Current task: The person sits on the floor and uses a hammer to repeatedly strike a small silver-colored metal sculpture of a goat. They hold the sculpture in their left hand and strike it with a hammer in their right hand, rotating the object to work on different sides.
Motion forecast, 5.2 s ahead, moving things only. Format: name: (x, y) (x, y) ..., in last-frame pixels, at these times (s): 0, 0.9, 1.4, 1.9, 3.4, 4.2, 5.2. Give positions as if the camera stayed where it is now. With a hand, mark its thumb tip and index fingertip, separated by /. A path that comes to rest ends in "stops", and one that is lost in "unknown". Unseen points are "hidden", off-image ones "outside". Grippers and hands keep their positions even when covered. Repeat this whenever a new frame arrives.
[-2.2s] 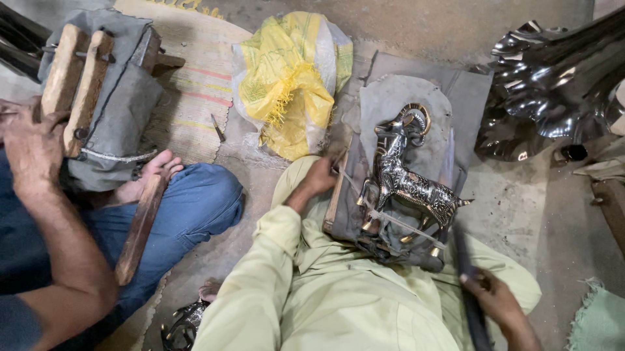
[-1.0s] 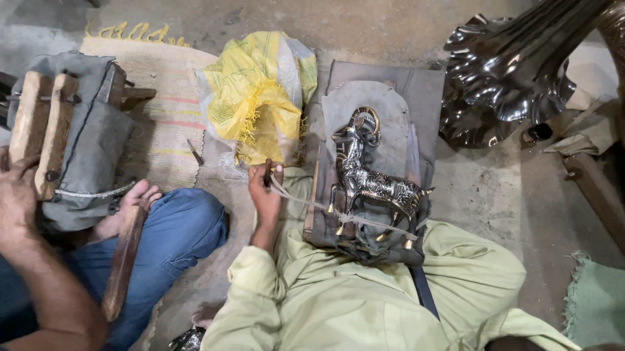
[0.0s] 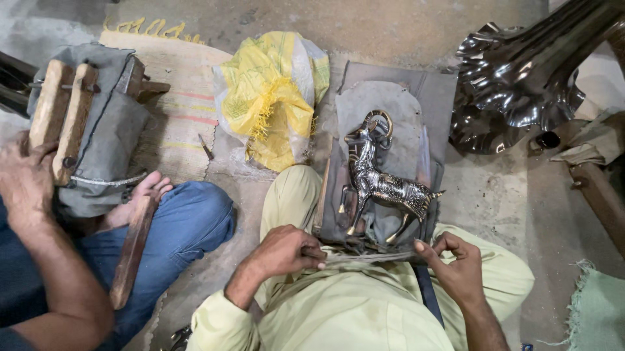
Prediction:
engraved metal goat sculpture: (381, 185) (381, 185) (413, 181) (391, 158) (382, 152) stops
thin gray cord: (366, 257) (369, 251) (369, 251) (369, 251) (383, 227) (364, 221) (353, 209)
left hand: (319, 265)/(318, 251) (355, 134)/(362, 107) (347, 180)/(333, 179) (371, 215)/(358, 207) (348, 214)/(349, 216) (304, 181)/(308, 171) (352, 135)/(347, 132)
right hand: (419, 245)/(435, 259) (417, 238)/(411, 233) (464, 139)/(462, 136) (381, 102)/(387, 78) (426, 255)/(414, 257) (427, 222)/(442, 221) (387, 206)/(403, 203)

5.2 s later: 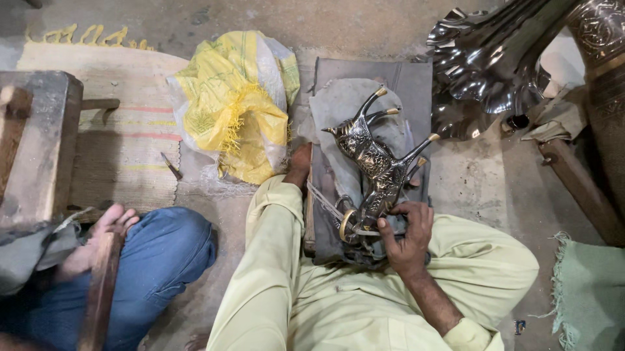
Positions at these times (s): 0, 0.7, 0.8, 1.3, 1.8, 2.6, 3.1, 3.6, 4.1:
dark wooden mallet stick: hidden hidden hidden hidden hidden (479, 189) (494, 178) (499, 175) (508, 169)
small engraving chisel: hidden hidden hidden hidden (240, 175) (369, 151) (379, 171) (384, 171) (388, 170)
thin gray cord: (344, 220) (343, 224) (341, 223) (340, 225) (351, 227) (387, 225) stops
left hand: (329, 136)/(324, 133) (323, 156)/(321, 153) (319, 150)/(319, 146) (314, 154)/(314, 148) (257, 175)/(248, 161) (384, 167)/(372, 152) (383, 175)/(382, 159) (379, 176)/(383, 163) (379, 179)/(380, 164)
right hand: (377, 211)/(392, 205) (374, 215)/(393, 207) (372, 216)/(393, 208) (369, 217)/(392, 210) (447, 184)/(444, 185) (456, 179)/(447, 176) (502, 164)/(507, 144) (511, 167)/(514, 144) (511, 167)/(516, 144)

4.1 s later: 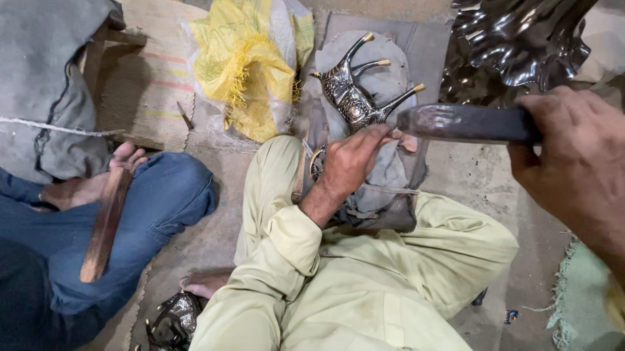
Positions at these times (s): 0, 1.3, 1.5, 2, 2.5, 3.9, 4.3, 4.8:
dark wooden mallet stick: (498, 125) (496, 114) (498, 111) (549, 88) (490, 125) (493, 139) (498, 148) (480, 167)
small engraving chisel: (389, 134) (384, 131) (389, 131) (381, 129) (388, 133) (392, 135) (362, 98) (397, 131)
left hand: (379, 143)/(381, 126) (374, 140)/(377, 122) (381, 142)/(380, 127) (371, 143)/(376, 123) (378, 145)/(382, 126) (381, 148)/(394, 127) (377, 128)/(368, 107) (388, 150)/(395, 124)
right hand: (513, 134)/(519, 108) (513, 132)/(517, 108) (511, 129)/(516, 106) (518, 122)/(537, 82) (516, 134)/(517, 113) (521, 153)/(529, 129) (501, 182)/(520, 153) (463, 187)/(479, 172)

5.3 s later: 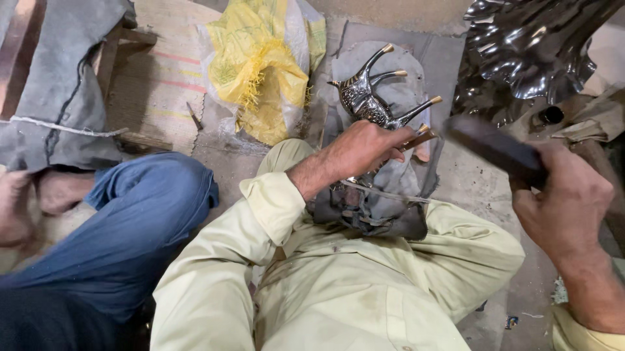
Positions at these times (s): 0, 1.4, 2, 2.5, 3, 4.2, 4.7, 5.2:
dark wooden mallet stick: (518, 161) (508, 153) (505, 150) (533, 130) (491, 147) (515, 105) (513, 108) (516, 113)
small engraving chisel: (413, 142) (411, 142) (409, 139) (407, 137) (397, 127) (400, 131) stops
left hand: (403, 159)/(412, 137) (400, 159)/(410, 136) (396, 157)/(407, 133) (393, 156)/(402, 133) (401, 141)/(393, 120) (399, 150)/(393, 132) stops
right hand: (519, 173)/(529, 157) (516, 164)/(531, 144) (519, 164)/(531, 140) (514, 158)/(536, 134) (480, 169)/(499, 142) (514, 135)/(526, 104) (516, 138)/(527, 107) (519, 137)/(528, 111)

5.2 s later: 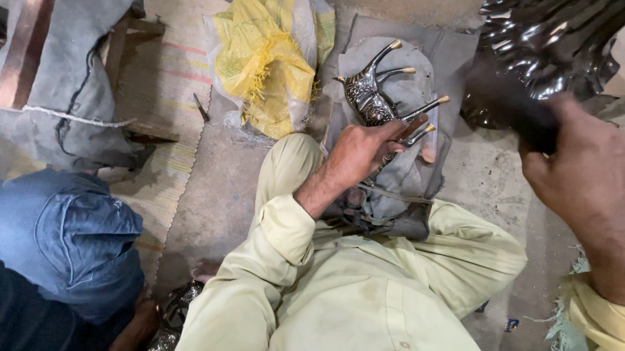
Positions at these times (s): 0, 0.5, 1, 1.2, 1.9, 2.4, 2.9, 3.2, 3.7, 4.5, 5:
dark wooden mallet stick: (527, 115) (507, 128) (507, 129) (504, 131) (479, 121) (465, 106) (466, 113) (467, 106) (466, 121) (465, 124) (466, 131)
small engraving chisel: (410, 128) (409, 128) (407, 129) (408, 130) (377, 125) (378, 130) (378, 136) (378, 137) (377, 143) (374, 146) (374, 150)
left hand: (400, 147)/(402, 128) (400, 147)/(403, 126) (396, 148)/(404, 124) (389, 146)/(403, 125) (382, 142)/(372, 130) (384, 143)/(372, 133) (378, 147)/(372, 134) (380, 150)/(374, 135) (378, 152)/(371, 141) (365, 159)/(371, 142) (365, 160)/(372, 145)
right hand: (529, 140)/(540, 114) (527, 150)/(535, 124) (526, 148)/(540, 118) (524, 146)/(535, 125) (480, 131)/(490, 107) (493, 125)/(489, 89) (499, 122)/(496, 92) (490, 123)/(488, 97) (496, 128)/(492, 102) (491, 131)/(496, 109) (494, 133)/(497, 114)

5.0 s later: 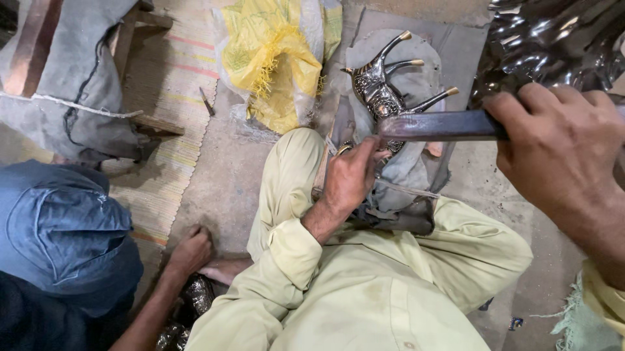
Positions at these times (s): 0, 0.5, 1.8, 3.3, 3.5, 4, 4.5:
dark wooden mallet stick: (474, 125) (481, 124) (502, 147) (495, 152) (496, 149) (500, 141) (496, 147)
small engraving chisel: (380, 144) (382, 145) (404, 146) (399, 145) (400, 142) (395, 139) (380, 131)
left hand: (371, 155)/(378, 139) (369, 158)/(380, 137) (384, 160)/(397, 143) (380, 156)/(399, 138) (383, 158)/(395, 138) (377, 155)/(390, 137) (373, 145)/(382, 127)
right hand: (502, 127)/(506, 107) (509, 132)/(510, 108) (510, 159)/(523, 141) (505, 164)/(517, 145) (506, 158)/(514, 139) (503, 158)/(509, 131) (501, 167)/(502, 135)

